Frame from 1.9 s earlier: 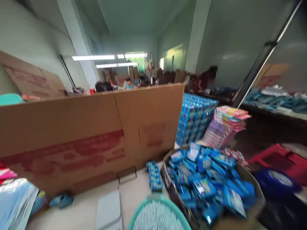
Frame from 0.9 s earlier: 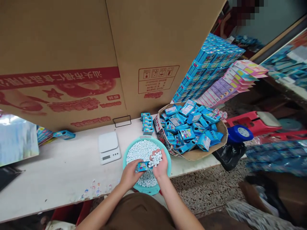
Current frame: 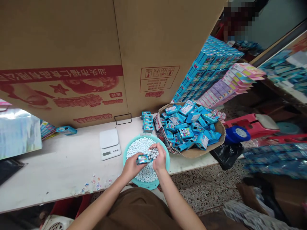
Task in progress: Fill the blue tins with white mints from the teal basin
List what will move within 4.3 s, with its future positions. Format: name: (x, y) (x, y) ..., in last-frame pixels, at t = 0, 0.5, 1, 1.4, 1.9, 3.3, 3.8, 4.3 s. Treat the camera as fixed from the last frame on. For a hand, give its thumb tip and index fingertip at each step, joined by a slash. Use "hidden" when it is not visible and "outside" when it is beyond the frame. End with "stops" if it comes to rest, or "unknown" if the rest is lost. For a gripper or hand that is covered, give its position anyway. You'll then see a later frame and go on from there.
blue mint tin: (143, 159) (144, 158) (145, 161) (140, 160) (140, 161) (136, 116) (139, 116) (139, 116)
left hand: (146, 164)/(144, 155) (145, 163)/(144, 154) (144, 162)/(144, 154) (143, 163)/(141, 156) (143, 162)/(142, 154) (138, 117)/(136, 113) (181, 126)/(177, 124) unknown
right hand: (158, 144)/(154, 149) (158, 143)/(153, 148) (164, 145)/(160, 148) (160, 150)/(156, 150) (161, 152)/(158, 152) unknown

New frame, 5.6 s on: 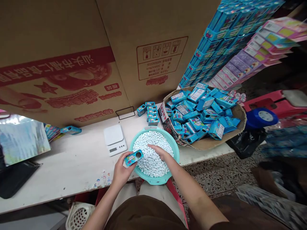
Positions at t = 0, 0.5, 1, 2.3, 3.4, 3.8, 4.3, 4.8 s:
blue mint tin: (134, 158) (140, 159) (151, 162) (154, 158) (152, 158) stops
handful of white mints: hidden (159, 153) (163, 155) (166, 154) (160, 156) (160, 155) (159, 156) (157, 159)
left hand: (135, 161)/(132, 153) (140, 164)/(139, 155) (145, 169)/(151, 159) (152, 165)/(154, 156) (150, 165)/(151, 155) (150, 163)/(150, 154) stops
right hand: (149, 145)/(147, 148) (160, 143)/(158, 146) (167, 145)/(166, 150) (170, 143)/(167, 147) (164, 145)/(159, 150) stops

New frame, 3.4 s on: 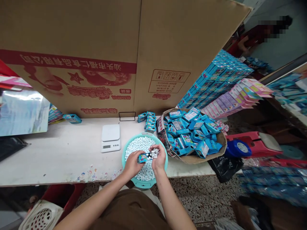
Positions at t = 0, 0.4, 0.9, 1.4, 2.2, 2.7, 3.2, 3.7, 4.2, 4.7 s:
blue mint tin: (144, 158) (144, 156) (144, 155) (144, 156) (145, 155) (144, 157) (142, 157) (141, 158) (142, 157) (138, 151)
left hand: (143, 162)/(145, 153) (143, 161)/(145, 152) (144, 160)/(145, 152) (145, 160)/(146, 152) (146, 160)/(146, 152) (144, 160)/(147, 152) (143, 160)/(144, 152) (141, 161)/(143, 153) (142, 160)/(143, 152) (138, 155)/(137, 148)
right hand: (159, 145)/(154, 148) (160, 143)/(154, 146) (159, 142)/(153, 146) (158, 143)/(153, 146) (158, 146)/(153, 145) (149, 154)/(147, 151) (153, 151)/(150, 150) (150, 152)/(149, 151) (150, 153)/(148, 150) (155, 148)/(151, 148)

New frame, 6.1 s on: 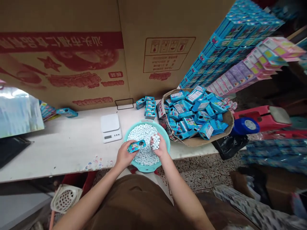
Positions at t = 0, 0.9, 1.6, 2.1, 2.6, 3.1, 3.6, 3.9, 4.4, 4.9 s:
blue mint tin: (137, 146) (143, 150) (145, 148) (144, 147) (143, 145) (146, 147) (146, 148) (144, 148) (145, 149) (139, 142)
handful of white mints: (155, 142) (154, 144) (161, 144) (167, 145) (163, 142) (161, 140) (157, 144) (154, 146) (158, 145) hidden
left hand: (137, 150)/(136, 142) (140, 154)/(145, 146) (145, 154)/(145, 146) (143, 151)/(145, 144) (137, 151)/(145, 143) (141, 151)/(147, 143) (143, 153)/(148, 144) (144, 155)/(146, 145) (145, 154)/(146, 144) (141, 145)/(138, 138)
right hand: (158, 132)/(156, 137) (164, 134)/(159, 140) (169, 134)/(165, 141) (172, 137)/(170, 142) (168, 135)/(166, 139) (165, 133)/(162, 135) (162, 135)/(158, 140) (160, 135)/(155, 142) (164, 135)/(160, 142) (163, 139)/(162, 144)

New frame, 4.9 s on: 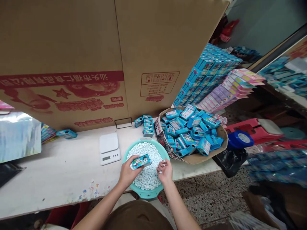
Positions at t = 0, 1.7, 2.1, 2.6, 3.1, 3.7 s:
blue mint tin: (141, 162) (141, 121) stops
blue mint tin: hidden (173, 125) (172, 128) (142, 140) (123, 163) (132, 170)
left hand: (142, 165)/(140, 157) (177, 127)/(169, 121) (175, 128)/(167, 120) (141, 135)/(137, 133) (121, 157)/(117, 156) (127, 163)/(123, 161)
right hand: (165, 157)/(164, 163) (155, 159)/(156, 155) (152, 164)/(160, 158) (145, 166)/(155, 158) (147, 160)/(145, 161) (147, 165)/(146, 167)

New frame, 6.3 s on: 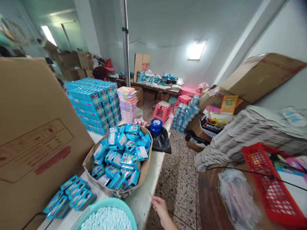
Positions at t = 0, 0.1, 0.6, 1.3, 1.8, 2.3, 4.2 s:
right hand: (149, 199)/(150, 199) (149, 198)/(150, 199) (151, 161)/(152, 157) (146, 189)/(147, 192) outside outside unknown

